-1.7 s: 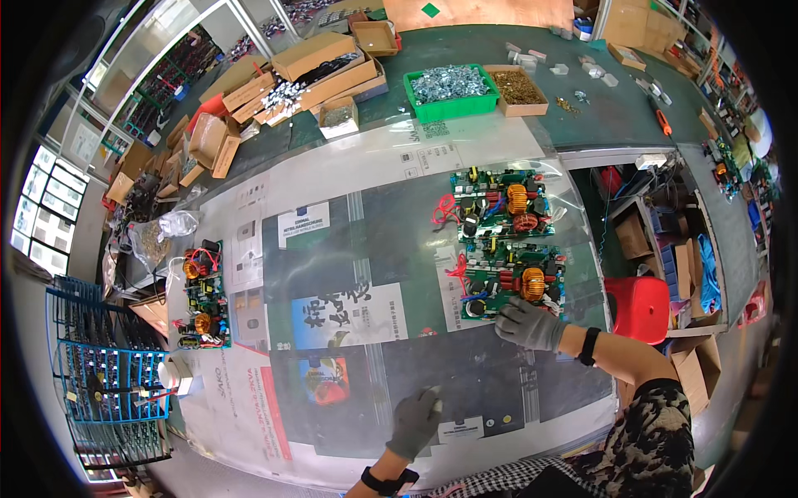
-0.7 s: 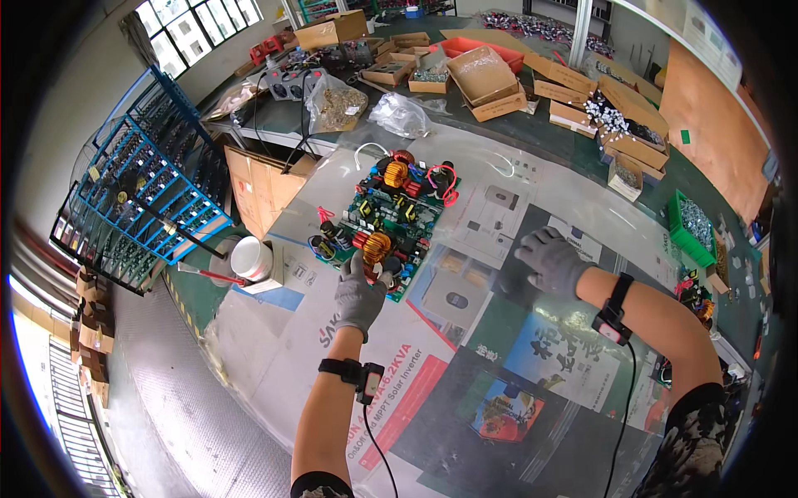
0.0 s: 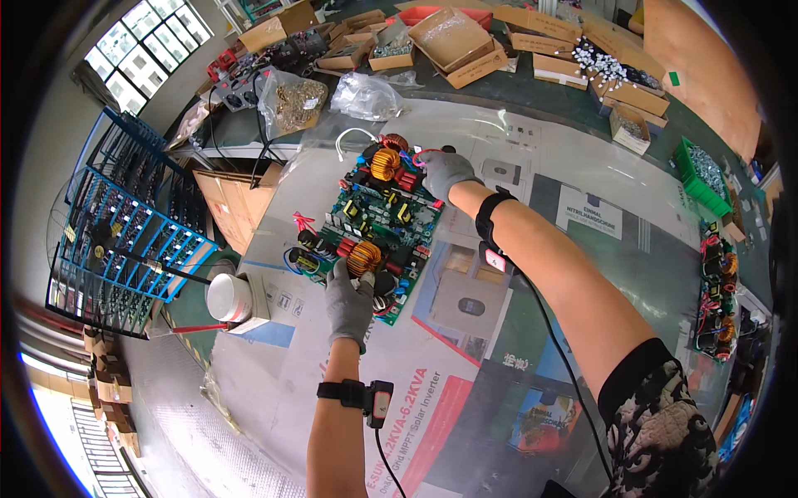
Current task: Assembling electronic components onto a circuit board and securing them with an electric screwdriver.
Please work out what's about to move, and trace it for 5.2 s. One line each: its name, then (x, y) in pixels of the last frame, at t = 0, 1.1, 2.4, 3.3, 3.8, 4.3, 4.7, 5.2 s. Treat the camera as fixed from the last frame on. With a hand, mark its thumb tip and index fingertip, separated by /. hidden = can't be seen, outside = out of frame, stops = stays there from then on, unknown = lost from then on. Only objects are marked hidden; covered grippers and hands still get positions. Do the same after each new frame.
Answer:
green circuit board with copper coil: (358, 265) (618, 495) (668, 452) (770, 279) (761, 279) stops
green circuit board with copper coil: (393, 189) (683, 405) (688, 368) stops
red plastic stool: (692, 435) (692, 435) (692, 435) (699, 411) (669, 428) (656, 440) hidden hidden
left hand: (367, 275)/(347, 258) outside/(599, 488) (664, 455)/(657, 450) (766, 282)/(767, 278) (759, 264)/(761, 268) (758, 270)/(760, 272) (761, 275)/(762, 275) (752, 248)/(751, 236)
right hand: (430, 176)/(421, 169) (695, 412)/(699, 400) (696, 470)/(695, 465) (711, 390)/(709, 390) (682, 418)/(678, 420) (665, 420)/(659, 426) (680, 388)/(674, 394) (711, 365)/(706, 369)

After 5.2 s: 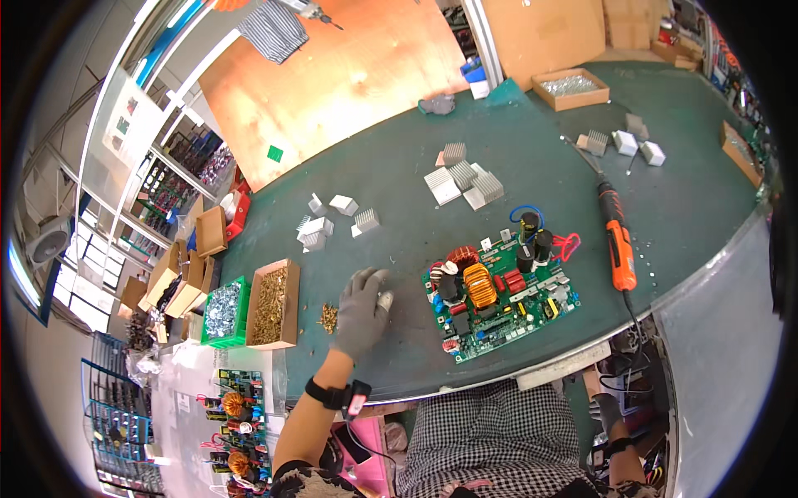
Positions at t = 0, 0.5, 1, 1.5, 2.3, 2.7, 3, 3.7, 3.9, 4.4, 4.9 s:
green circuit board with copper coil: (501, 291) (501, 291) (502, 293) (481, 282) (461, 286) stops
left hand: (390, 294)/(383, 270) (385, 249)/(377, 223) (457, 281)/(479, 259) (426, 272)/(444, 260) (397, 281)/(393, 247) (456, 344)/(484, 308) (541, 358)/(549, 333) outside unknown
right hand: (595, 396)/(590, 401) (588, 388)/(583, 376) (526, 254)/(514, 221) (503, 249)/(486, 215) (517, 276)/(502, 241) (522, 329)/(523, 303) (563, 326)/(545, 323) (597, 279)/(591, 296) (593, 291)/(590, 301) (597, 299)/(594, 308) (596, 299)/(594, 311)

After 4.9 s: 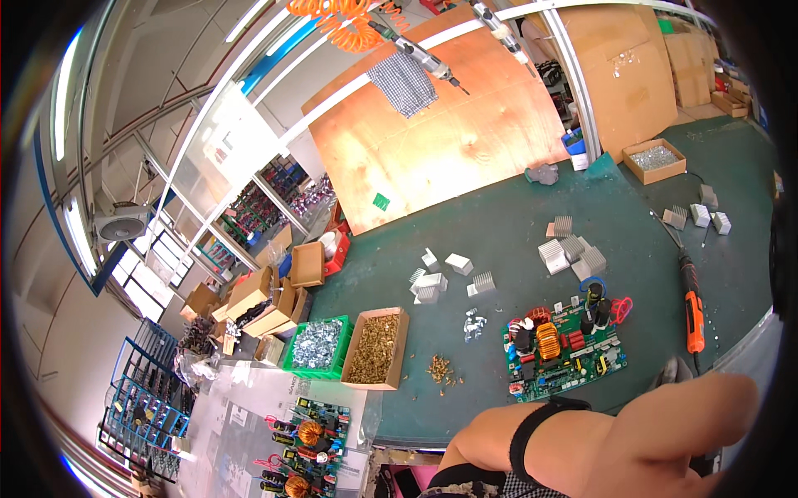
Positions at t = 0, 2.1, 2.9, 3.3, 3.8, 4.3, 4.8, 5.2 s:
right hand: (670, 362)/(666, 373) (656, 353)/(656, 364) (654, 369)/(658, 375) (659, 364)/(660, 373) (647, 362)/(651, 366) (642, 362)/(645, 365) (662, 348)/(649, 356) (632, 365)/(608, 390)

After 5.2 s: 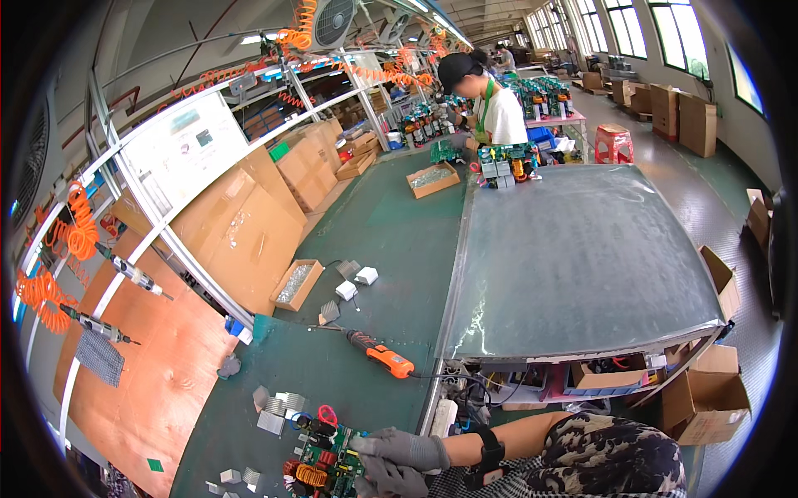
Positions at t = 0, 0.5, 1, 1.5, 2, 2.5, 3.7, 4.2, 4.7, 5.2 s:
left hand: (374, 494)/(371, 483) (383, 487)/(385, 476) (324, 492)/(336, 477) (345, 437)/(356, 425) (340, 444)/(345, 438) (314, 430)/(306, 410) (311, 450)/(308, 435) (324, 421)/(310, 407) (397, 405)/(394, 399) (425, 440)/(418, 417)
right hand: (351, 441)/(366, 463) (344, 467)/(365, 483) (367, 411)/(370, 421) (379, 468)/(371, 452) (373, 493)/(367, 492) outside outside outside/(392, 488) (411, 450)/(400, 443) outside

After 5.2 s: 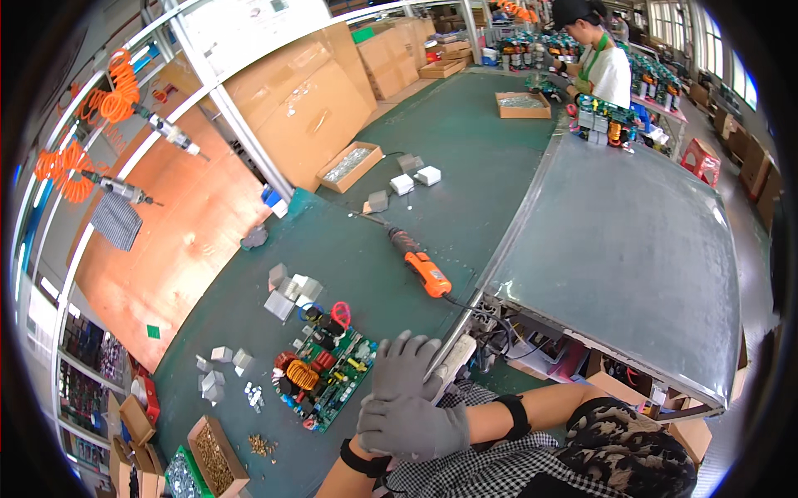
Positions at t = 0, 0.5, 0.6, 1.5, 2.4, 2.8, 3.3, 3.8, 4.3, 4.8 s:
finned aluminium heat sink: (311, 289) (311, 289) (311, 289) (311, 289) (311, 289) (311, 289) (311, 289) (324, 284) (402, 289) (407, 317)
left hand: (432, 373)/(434, 346) (337, 399)/(301, 369) (340, 402)/(297, 367) (290, 385)/(249, 358) (315, 433)/(290, 424) (326, 429)/(297, 418) (330, 430)/(303, 419) (333, 430)/(301, 418) (326, 427)/(295, 417) (319, 425)/(292, 420)
right hand: (373, 461)/(354, 442) (403, 366)/(402, 359) (403, 352)/(403, 348) (395, 360)/(394, 353) (394, 364)/(393, 355) (401, 323)/(400, 319) (328, 286)/(323, 280) (337, 289)/(321, 271) (409, 270)/(394, 280) (412, 306)/(396, 316)

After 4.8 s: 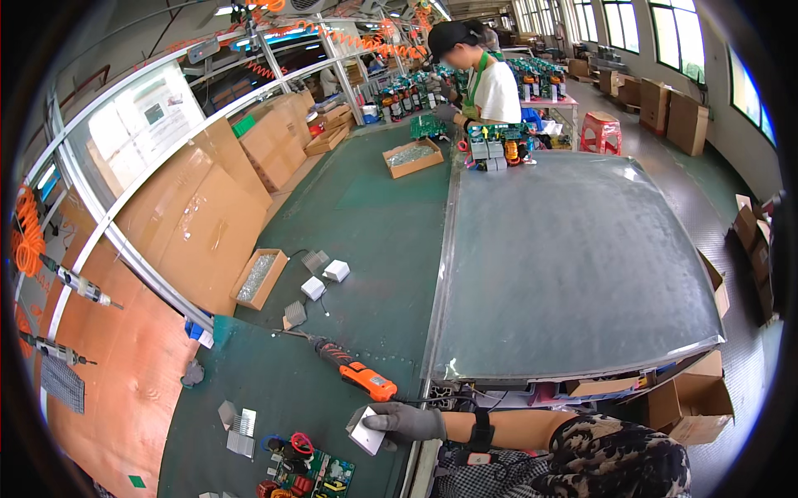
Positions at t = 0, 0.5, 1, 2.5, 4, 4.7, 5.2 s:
finned aluminium heat sink: (365, 430) (358, 424) (357, 435) (352, 430) (305, 464) (308, 459) (313, 463)
left hand: outside outside outside outside outside (309, 477)/(292, 462) (328, 475)/(299, 464)
right hand: (365, 419)/(355, 430) (370, 422)/(346, 414) (369, 433)/(356, 420) (366, 430)/(346, 410) (321, 466)/(292, 454) (322, 459)/(296, 449) (336, 453)/(300, 449)

